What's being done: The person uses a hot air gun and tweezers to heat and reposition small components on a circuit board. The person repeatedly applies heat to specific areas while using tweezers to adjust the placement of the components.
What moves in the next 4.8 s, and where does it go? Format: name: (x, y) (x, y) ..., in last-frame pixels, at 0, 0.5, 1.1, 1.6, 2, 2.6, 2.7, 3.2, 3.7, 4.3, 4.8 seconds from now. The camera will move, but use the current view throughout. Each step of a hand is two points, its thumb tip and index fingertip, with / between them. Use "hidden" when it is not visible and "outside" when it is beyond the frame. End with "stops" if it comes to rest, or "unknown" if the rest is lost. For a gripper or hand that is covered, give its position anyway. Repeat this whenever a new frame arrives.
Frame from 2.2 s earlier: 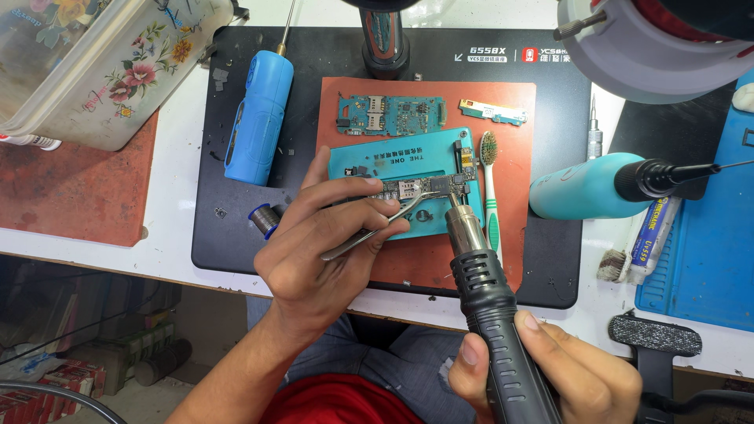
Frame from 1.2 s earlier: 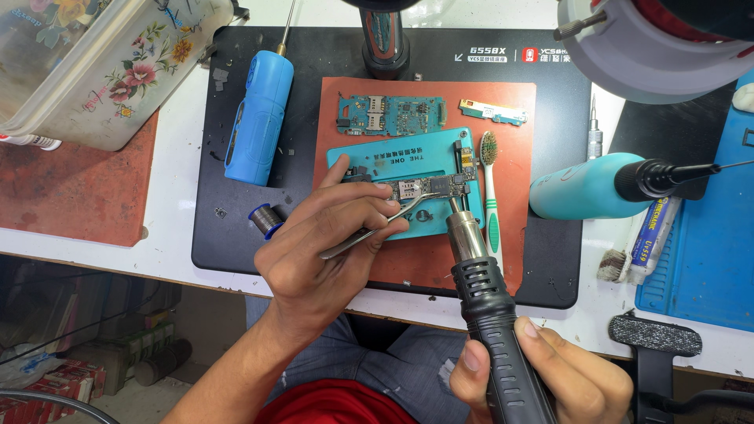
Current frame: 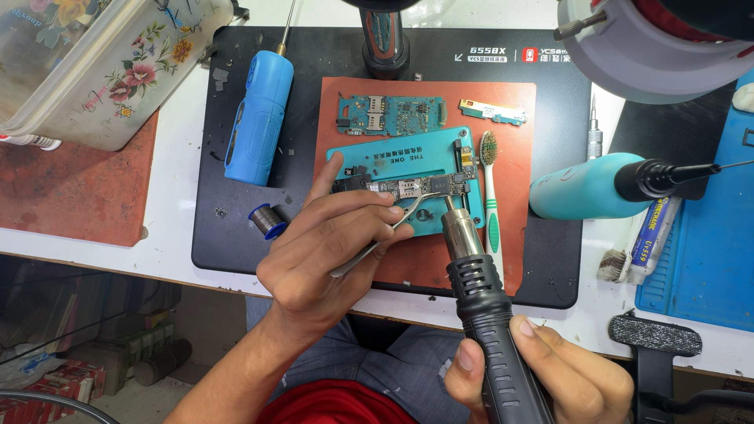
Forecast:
black hot air gun: (485, 316) (483, 314) (481, 310) (487, 311) (485, 310) (506, 307) (513, 307) (533, 303) (526, 301) (535, 300) (536, 302)
curved metal tweezers: (375, 244) (370, 236) (363, 231) (361, 223) (363, 222) (372, 213) (378, 208) (392, 187) (395, 182) (400, 177) (406, 176)
left hand: (406, 233)/(389, 226) (400, 223)/(385, 223) (393, 221)/(373, 221) (387, 218)/(373, 210) (392, 220)/(373, 209) (397, 216)/(372, 201) (400, 215)/(375, 197) (417, 197)/(391, 176) (413, 187)/(396, 166) (416, 184)/(402, 166) (425, 183)/(405, 165)
right hand: (470, 327)/(500, 338) (468, 322)/(494, 336) (468, 317)/(497, 330) (472, 325)/(508, 328) (470, 324)/(501, 324) (480, 333)/(524, 317) (488, 331)/(539, 312) (507, 310)/(559, 291) (497, 310)/(560, 277) (506, 313)/(595, 281) (500, 314)/(594, 288)

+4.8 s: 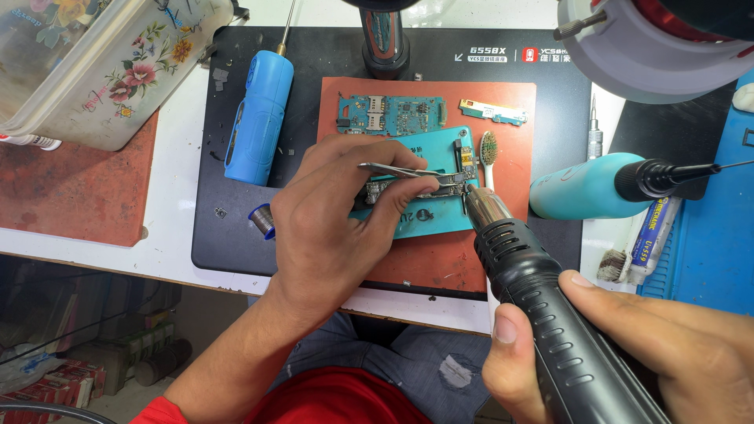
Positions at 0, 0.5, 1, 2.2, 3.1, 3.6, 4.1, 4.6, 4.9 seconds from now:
black hot air gun: (537, 299) (532, 300) (525, 295) (536, 320) (496, 321) (452, 313) (443, 303) (426, 303) (415, 304)
curved metal tweezers: (406, 172) (404, 171) (405, 173) (403, 201) (282, 240) (280, 227) (269, 229) (216, 243) (210, 242)
left hand: (426, 179)/(406, 161) (422, 176)/(405, 162) (423, 178)/(406, 163) (422, 207)/(404, 182) (307, 244)/(283, 219) (307, 230)/(280, 208) (300, 229)/(270, 206) (235, 242)/(208, 221) (219, 236)/(193, 227)
right hand: (501, 311)/(596, 284) (494, 318)/(572, 291) (497, 303)/(560, 281) (520, 335)/(579, 311) (473, 345)/(527, 325) (423, 324)/(467, 308) (405, 316)/(468, 286) (385, 314)/(450, 288) (373, 317)/(439, 292)

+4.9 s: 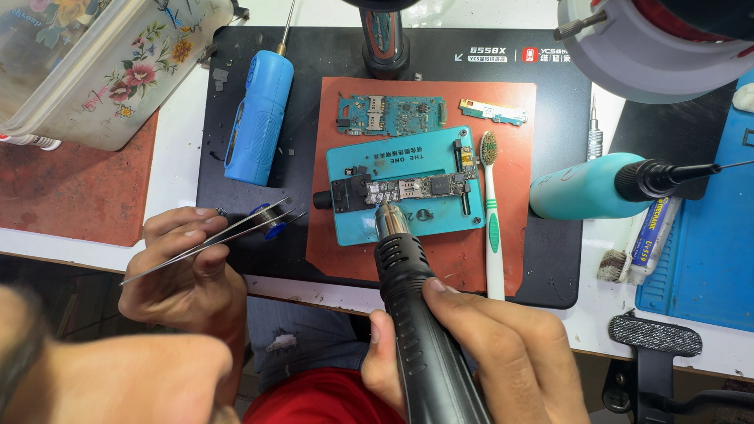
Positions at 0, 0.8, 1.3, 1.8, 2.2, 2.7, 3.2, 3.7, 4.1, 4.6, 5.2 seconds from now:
black hot air gun: (412, 304) (393, 295) (392, 295) (406, 297) (400, 304) (404, 303) (407, 305) (418, 298) (414, 297) stops
curved metal tweezers: (210, 243) (205, 238) (208, 238) (241, 230) (262, 232) (283, 225) (297, 221) (305, 211) (299, 212) (287, 213) (286, 214)
left hand: (219, 237)/(194, 228) (216, 275)/(216, 234) (226, 268)/(222, 233) (252, 254)/(243, 228) (272, 249)/(258, 228) (297, 229)/(282, 206) (318, 225)/(294, 204) (328, 217)/(303, 195) (318, 216)/(296, 194) (304, 218)/(285, 197) (300, 217)/(279, 198)
right hand: (371, 317)/(436, 292) (344, 293)/(403, 262) (340, 295)/(399, 264) (357, 299)/(421, 267) (350, 309)/(413, 274) (361, 306)/(420, 275) (368, 316)/(426, 281) (370, 295)/(431, 268) (371, 280)/(430, 258) (369, 267)/(429, 239) (367, 273)/(423, 252)

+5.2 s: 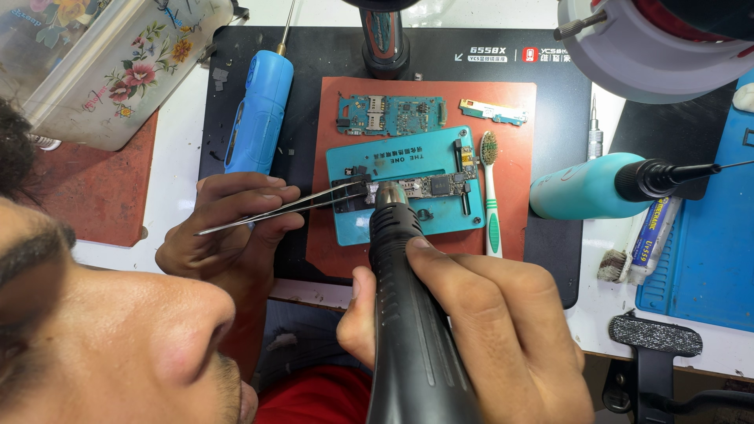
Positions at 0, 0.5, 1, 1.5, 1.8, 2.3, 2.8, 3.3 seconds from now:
left hand: (297, 213)/(276, 194) (299, 213)/(277, 194) (299, 208)/(272, 191) (304, 209)/(275, 193) (314, 212)/(276, 190) (310, 215)/(271, 195) (307, 215)/(268, 195) (298, 210)/(267, 191)
right hand: (361, 267)/(417, 247) (363, 266)/(417, 242) (359, 266)/(413, 243) (360, 281)/(419, 248) (355, 287)/(413, 254) (354, 294)/(407, 257) (357, 286)/(407, 255) (337, 289)/(399, 251)

